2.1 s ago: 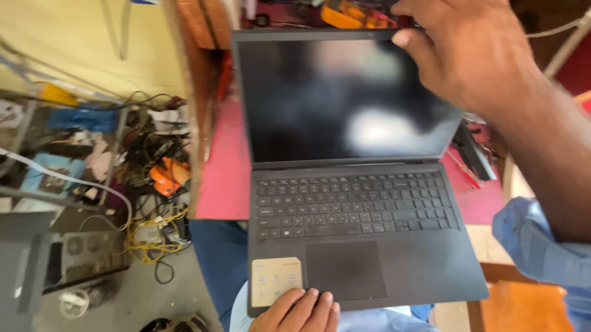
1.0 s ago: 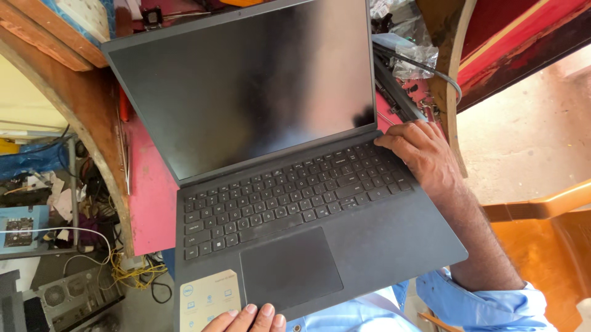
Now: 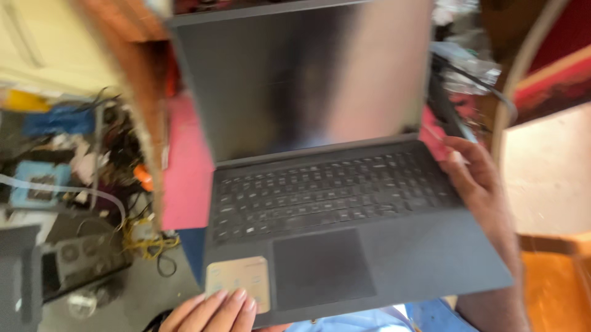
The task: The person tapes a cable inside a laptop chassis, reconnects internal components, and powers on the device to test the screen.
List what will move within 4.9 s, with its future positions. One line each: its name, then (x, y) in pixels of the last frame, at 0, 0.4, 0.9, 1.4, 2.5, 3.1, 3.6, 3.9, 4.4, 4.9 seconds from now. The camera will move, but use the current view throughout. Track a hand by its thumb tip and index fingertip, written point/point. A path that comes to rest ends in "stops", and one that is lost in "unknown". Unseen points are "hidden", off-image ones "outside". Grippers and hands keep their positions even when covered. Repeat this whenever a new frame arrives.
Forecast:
dark grey laptop: (319, 171) (320, 178) (309, 178) (309, 219) (316, 129) (301, 135) (282, 124) stops
right hand: (451, 156)/(443, 146) (461, 162)/(439, 156) (512, 217)/(426, 208) (492, 273)/(435, 243) (396, 78)/(391, 68) (356, 129)/(358, 112) (232, 213)/(221, 199) (230, 210)/(224, 205) (234, 208)/(231, 203) (249, 208)/(247, 197)

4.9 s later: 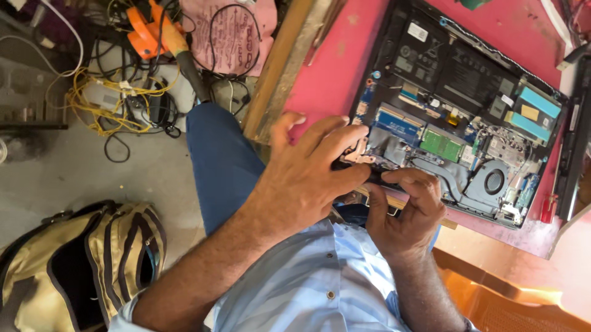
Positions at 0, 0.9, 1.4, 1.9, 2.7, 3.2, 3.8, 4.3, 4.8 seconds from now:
left hand: (346, 183)/(362, 172) (353, 178)/(359, 156) (354, 171)/(355, 152) (344, 168)/(350, 152) (349, 176)/(351, 153) (339, 168)/(344, 147) (330, 195)/(326, 140) (333, 209)/(316, 131) (320, 119)/(284, 33)
right hand: (373, 183)/(399, 177) (393, 184)/(384, 173) (373, 177)/(376, 163) (369, 178)/(376, 165) (365, 180)/(355, 159) (392, 181)/(369, 164) (368, 217)/(364, 188) (495, 278)/(515, 276) (571, 291)/(587, 289)

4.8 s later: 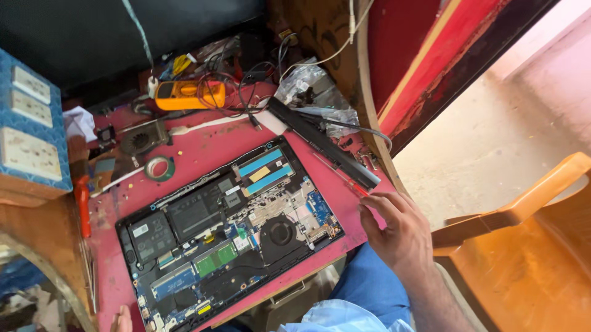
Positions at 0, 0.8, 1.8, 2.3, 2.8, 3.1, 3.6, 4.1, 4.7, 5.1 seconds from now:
metal tweezers: (90, 275) (90, 275) (90, 275) (76, 288) (230, 314) (232, 273) (215, 277) (208, 278) (208, 278) (205, 274)
long black laptop battery: (323, 143) (318, 150) (317, 110) (293, 131) stops
left hand: (153, 280)/(83, 272) (185, 301)/(115, 289) (67, 305)/(52, 312) outside outside outside outside/(102, 325) outside/(103, 326) outside outside
right hand: (365, 209)/(366, 199) (354, 199)/(362, 183) (368, 161)/(382, 170) (363, 182)/(364, 184) outside (217, 296)/(198, 279) (194, 298)/(187, 289) (185, 301)/(184, 290) (182, 304)/(189, 303) (180, 298)/(187, 295)

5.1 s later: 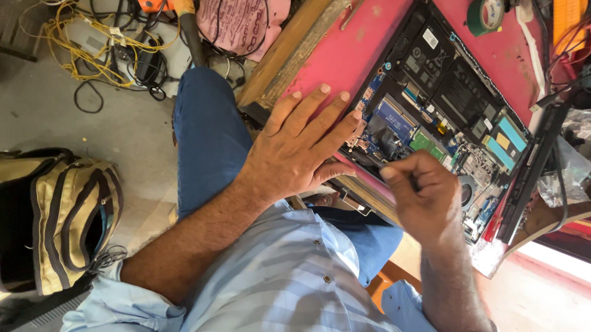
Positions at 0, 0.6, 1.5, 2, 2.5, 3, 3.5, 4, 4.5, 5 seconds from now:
metal tweezers: (380, 166) (407, 173) (418, 246) (390, 258) (407, 267) (459, 269) (454, 257) (455, 243) (435, 241) (388, 239)
small black tape piece: hidden hidden (520, 70) (534, 79) stops
black tape strip: hidden hidden hidden hidden hidden (487, 247) (422, 234) (428, 233) (413, 228) (359, 230)
left hand: (355, 169)/(355, 113) (350, 172)/(348, 115) (542, 81)/(549, 65) (486, 28)/(479, 8) (516, 41)/(506, 26) (468, 249)/(493, 247) (420, 239)/(443, 232) (434, 240)/(444, 229) (425, 236)/(434, 229) (348, 233)/(362, 230)
right hand: (386, 169)/(393, 174) (409, 175)/(412, 179) (416, 252)/(421, 245) (385, 258)/(388, 255) (400, 268)/(400, 261) (425, 258)/(430, 238) (408, 238)/(413, 226) (416, 232)/(421, 220) (399, 231)/(401, 217) (357, 243)/(361, 227)

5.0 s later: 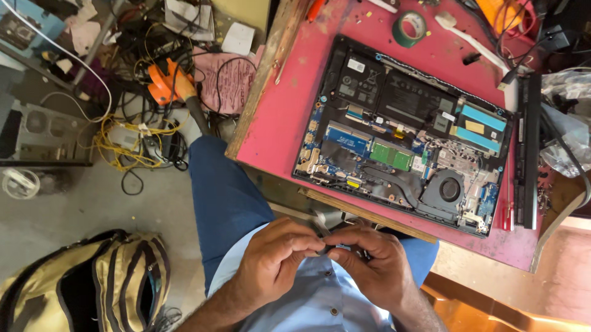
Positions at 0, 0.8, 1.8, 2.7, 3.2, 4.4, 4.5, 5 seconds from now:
metal tweezers: (356, 247) (337, 189) (335, 190) (345, 190) (340, 195) (331, 210) (327, 207) (340, 213)
black tape strip: (325, 244) (290, 177) (288, 178) (292, 180) (285, 179) (289, 185) (288, 183) (301, 183)
left hand: (310, 249)/(317, 244) (290, 194)/(289, 177) (289, 194)/(288, 177) (291, 195)/(290, 178) (293, 194)/(291, 178) (292, 198)/(292, 179) stops
right hand: (333, 257)/(333, 241) (321, 184)/(324, 171) (326, 186)/(322, 172) (329, 187)/(328, 174) (325, 185)/(321, 174) (308, 185)/(324, 181) (307, 182)/(322, 178) (323, 188)/(338, 178)

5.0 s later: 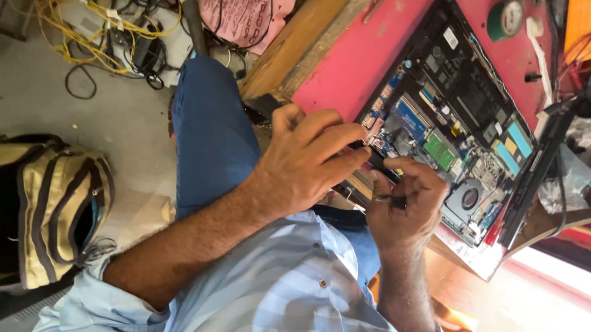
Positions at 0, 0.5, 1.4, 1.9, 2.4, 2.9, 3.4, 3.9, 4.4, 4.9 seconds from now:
metal tweezers: (390, 199) (371, 197) (373, 191) (381, 189) (403, 186) (381, 192) (375, 189) (371, 180) (352, 193) (370, 197)
black tape strip: (377, 160) (383, 158) (365, 154) (365, 154) (365, 154) hidden hidden hidden hidden hidden
left hand: (348, 168)/(363, 149) (361, 164)/(366, 152) (352, 156)/(356, 131) (346, 157)/(358, 131) (349, 158)/(357, 131) (344, 154)/(360, 133) (340, 150)/(358, 134) (337, 153)/(359, 137) (341, 154)/(361, 136) (347, 163)/(356, 146)
right hand: (374, 167)/(404, 163) (371, 164)/(401, 167) (378, 169)/(375, 155) (361, 166)/(378, 153) (409, 169)/(395, 159) (394, 177)/(371, 152) (387, 166)/(369, 151) (363, 159)/(374, 158) (362, 159)/(371, 153) (364, 175)/(380, 161)

